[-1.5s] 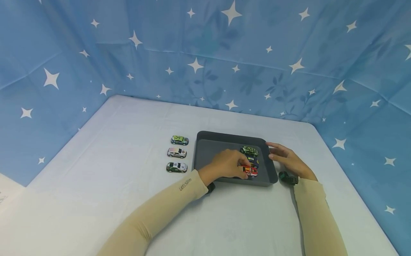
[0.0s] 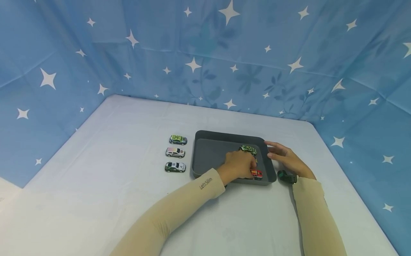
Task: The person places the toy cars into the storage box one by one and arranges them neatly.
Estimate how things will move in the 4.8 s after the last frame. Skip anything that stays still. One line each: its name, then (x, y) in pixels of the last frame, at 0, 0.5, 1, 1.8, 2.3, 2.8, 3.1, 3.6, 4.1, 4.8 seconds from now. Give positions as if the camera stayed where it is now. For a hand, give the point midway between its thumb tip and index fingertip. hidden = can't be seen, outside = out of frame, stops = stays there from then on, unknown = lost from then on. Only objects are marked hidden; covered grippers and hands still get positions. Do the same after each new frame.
lime green and silver toy car: (178, 139) (178, 139) (178, 139) (178, 139) (178, 139) (178, 139) (178, 139) (177, 139) (177, 139) (185, 130)
left hand: (259, 174) (255, 170) (247, 157) (213, 130) (192, 123) (183, 127) (180, 132) (179, 139) (179, 139) (186, 130)

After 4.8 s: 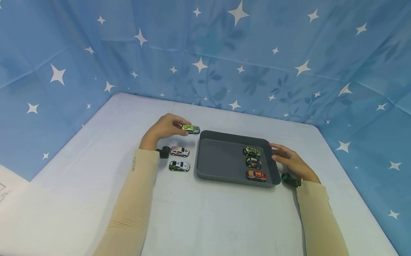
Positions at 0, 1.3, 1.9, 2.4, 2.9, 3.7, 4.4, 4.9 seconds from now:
lime green and silver toy car: (191, 129) (221, 134) (229, 135) (227, 144) stops
left hand: (192, 130) (222, 134) (229, 136) (228, 144) (226, 146) (230, 143) (214, 143) (197, 142)

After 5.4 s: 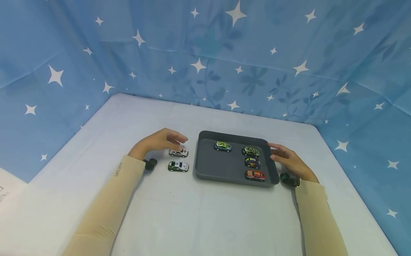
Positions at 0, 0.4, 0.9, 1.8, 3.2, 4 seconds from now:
white and pink toy car: (179, 152) (179, 152) (179, 152) (184, 144) (216, 146) (228, 146)
left hand: (186, 145) (183, 152) (183, 154) (188, 146) (219, 147) (231, 147)

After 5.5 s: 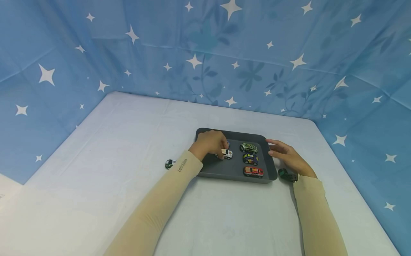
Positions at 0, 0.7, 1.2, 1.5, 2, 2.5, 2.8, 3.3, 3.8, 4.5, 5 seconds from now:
white and dark green toy car: (171, 164) (171, 164) (171, 164) (171, 164) (171, 164) (171, 164) (171, 164) (176, 165) (176, 164) (181, 149) (187, 149)
left hand: (229, 155) (227, 148) (218, 146) (210, 147) (195, 153) (189, 160) (185, 164) (181, 167) (179, 167) (184, 152) (193, 151)

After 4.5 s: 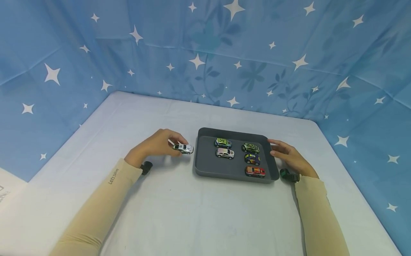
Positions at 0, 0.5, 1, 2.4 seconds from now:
white and dark green toy car: (184, 148) (190, 148) (198, 152) (221, 162)
left hand: (187, 151) (195, 150) (203, 155) (225, 164)

